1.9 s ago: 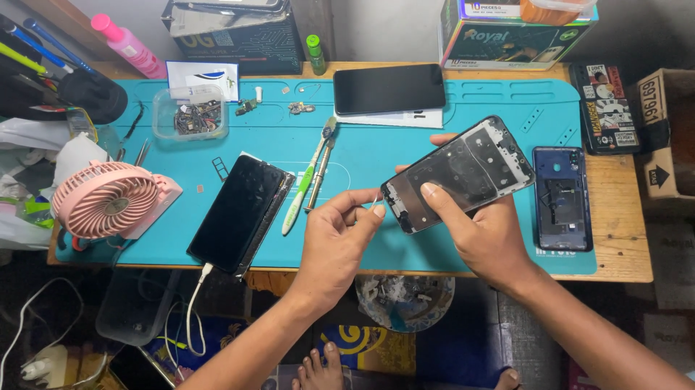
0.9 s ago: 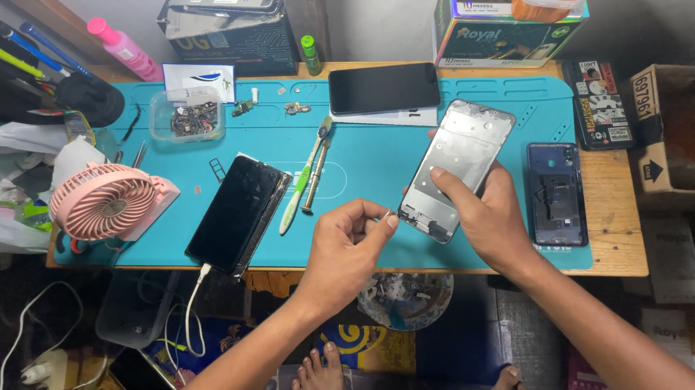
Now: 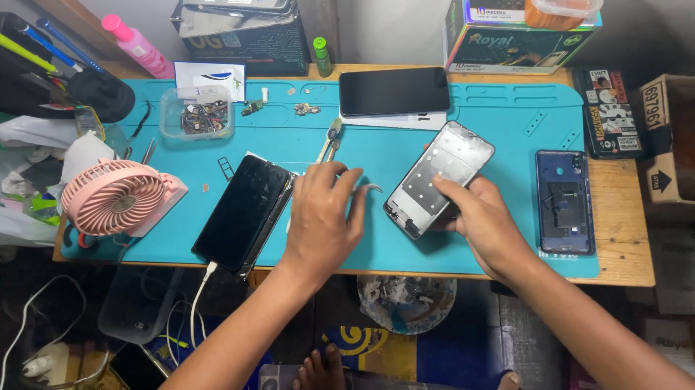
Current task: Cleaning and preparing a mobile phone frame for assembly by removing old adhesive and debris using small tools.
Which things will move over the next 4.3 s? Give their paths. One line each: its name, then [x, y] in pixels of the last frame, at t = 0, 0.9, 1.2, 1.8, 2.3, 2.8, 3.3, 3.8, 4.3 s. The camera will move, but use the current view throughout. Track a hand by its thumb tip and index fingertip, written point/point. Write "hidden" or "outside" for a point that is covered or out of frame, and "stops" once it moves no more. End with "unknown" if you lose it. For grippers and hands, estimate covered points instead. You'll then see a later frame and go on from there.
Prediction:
silver and black phone frame: [440, 180] [444, 173] [451, 168] [456, 166] [462, 161] [467, 161] [464, 152] [461, 157] [450, 196]
green and white toothbrush: [324, 152] [316, 167] [312, 170] [309, 176] [330, 167] [331, 218] [356, 241] [346, 240] [325, 228]
curved metal tweezers: [358, 193] [355, 199] [354, 199] [346, 175] [331, 186] stops
small metal screwdriver: [331, 154] [353, 192] [353, 190] [344, 175] [331, 180] stops
left hand: [361, 189]/[361, 174] [336, 178]/[328, 174] [344, 193]/[339, 189] [340, 182]/[333, 181] [342, 159]/[346, 156] [348, 213]/[354, 213] [382, 241]/[389, 230] [369, 237]/[373, 230] [350, 224]/[355, 222]
right hand: [431, 175]/[424, 177] [433, 177]/[432, 164] [440, 167]/[441, 151] [445, 161]/[447, 145] [446, 161]/[452, 145] [465, 162]/[454, 149] [451, 164]/[445, 137] [448, 164]/[440, 133] [434, 196]/[426, 170]

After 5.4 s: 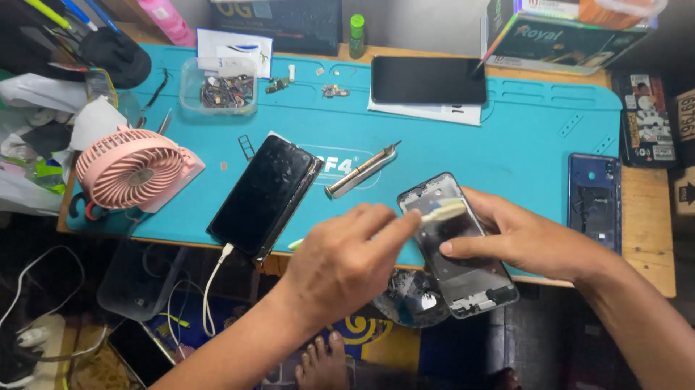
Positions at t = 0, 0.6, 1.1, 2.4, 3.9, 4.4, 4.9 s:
silver and black phone frame: [457, 245] [453, 254] [457, 275] [463, 279] [507, 154] [526, 147] [510, 217]
green and white toothbrush: [378, 226] [349, 196] [381, 200] [385, 203] [375, 227] [332, 173] [338, 136]
left hand: [395, 229]/[413, 214] [372, 187]/[369, 194] [408, 202]/[407, 220] [423, 212]/[398, 226] [378, 224]/[420, 199] [349, 162]/[357, 140] [338, 123]/[334, 121]
right hand: [438, 245]/[416, 216] [434, 257]/[409, 221] [413, 268]/[413, 266] [420, 273]/[419, 272] [519, 149]/[533, 118] [544, 142]/[558, 107] [511, 246]/[499, 202]

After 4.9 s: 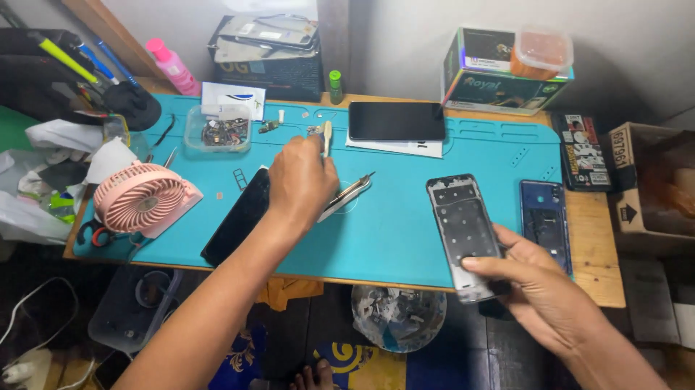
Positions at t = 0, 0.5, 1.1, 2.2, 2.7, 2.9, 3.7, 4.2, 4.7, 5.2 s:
silver and black phone frame: [465, 237] [420, 232] [417, 232] [418, 236] [413, 232] [405, 232] [417, 232] [435, 227] [443, 247] [428, 243]
curved metal tweezers: [343, 203] [343, 203] [343, 203] [343, 203] [343, 203] [343, 203] [343, 203] [343, 203] [343, 203] [359, 191]
small metal screwdriver: [344, 193] [344, 193] [344, 193] [344, 193] [344, 193] [344, 193] [344, 193] [344, 193] [344, 193] [363, 181]
left hand: [320, 160]/[318, 159] [409, 224]/[413, 218] [400, 223]/[405, 219] [394, 227]/[404, 217] [403, 222]/[402, 212] [413, 219]/[405, 209] [396, 210]/[397, 212] [389, 233]/[396, 213] [413, 234]/[409, 253] [351, 195]/[361, 183]
right hand: [465, 262]/[458, 225] [434, 237]/[426, 213] [437, 231]/[419, 215] [446, 238]/[429, 221] [438, 234]/[425, 211] [422, 237]/[419, 213] [445, 225]/[430, 210] [466, 212]/[446, 202] [436, 230]/[428, 202] [422, 232]/[410, 208]

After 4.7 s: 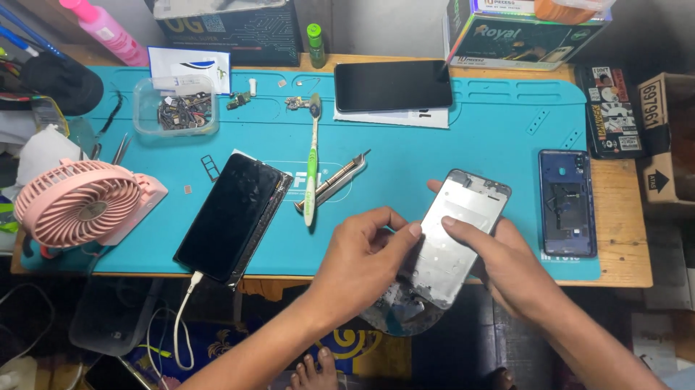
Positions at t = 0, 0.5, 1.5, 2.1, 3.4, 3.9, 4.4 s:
silver and black phone frame: [454, 238] [436, 232] [414, 237] [421, 237] [420, 186] [416, 193] [414, 196]
curved metal tweezers: [336, 186] [353, 174] [417, 134] [368, 232] [381, 196] [361, 225] [354, 247]
small metal screwdriver: [332, 180] [358, 162] hidden [336, 177] stops
left hand: [420, 226]/[415, 247] [343, 179]/[355, 164] [432, 120]/[433, 138] [384, 221]/[378, 235] [401, 185]/[398, 198] [376, 209]/[375, 222] [372, 231]/[366, 243]
right hand: [446, 218]/[434, 183] [429, 222]/[413, 190] [409, 228]/[405, 231] [422, 225]/[411, 214] [421, 169]/[422, 153] [413, 176]/[432, 128] [413, 180]/[435, 131]

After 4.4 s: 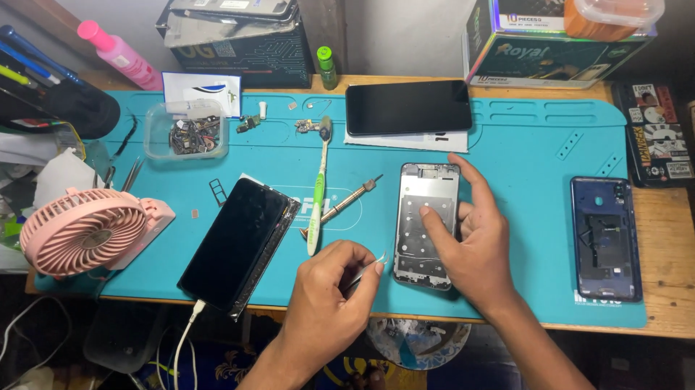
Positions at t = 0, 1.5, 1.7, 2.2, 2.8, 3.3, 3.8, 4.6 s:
curved metal tweezers: [359, 281] [366, 274] [367, 275] [367, 270] [362, 271] [360, 268] [358, 272] [360, 265]
left hand: [379, 264]/[373, 277] [383, 258]/[377, 270] [383, 262]/[378, 274] [382, 255]/[379, 268] [378, 258]/[374, 272] [379, 252]/[375, 263] [374, 261]/[371, 270] [378, 249]/[370, 266]
right hand: [425, 209]/[449, 156] [429, 213]/[447, 177] [431, 221]/[449, 170] [431, 220]/[443, 177] [425, 218]/[437, 178] [424, 217]/[435, 180] stops

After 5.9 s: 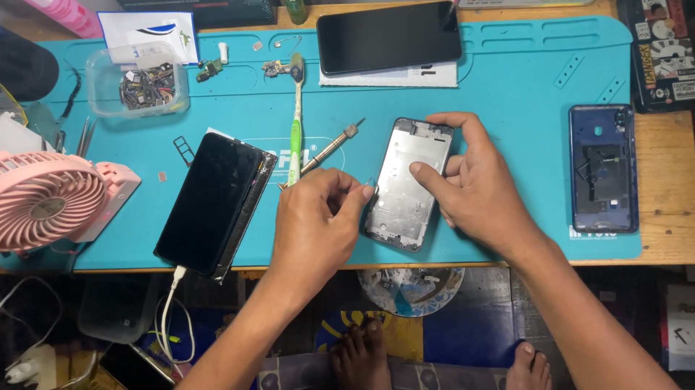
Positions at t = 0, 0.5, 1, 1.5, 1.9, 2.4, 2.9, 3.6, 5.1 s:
curved metal tweezers: [347, 206] [342, 218] [342, 219] [342, 220] [344, 217] [346, 212] [347, 218] [352, 194] [347, 205]
left hand: [367, 187]/[359, 207] [359, 204]/[354, 225] [362, 208]/[356, 223] [363, 208]/[355, 224] [362, 206]/[355, 223] [365, 199]/[358, 216] [365, 204]/[356, 224] [373, 177]/[363, 198] [368, 189]/[360, 206]

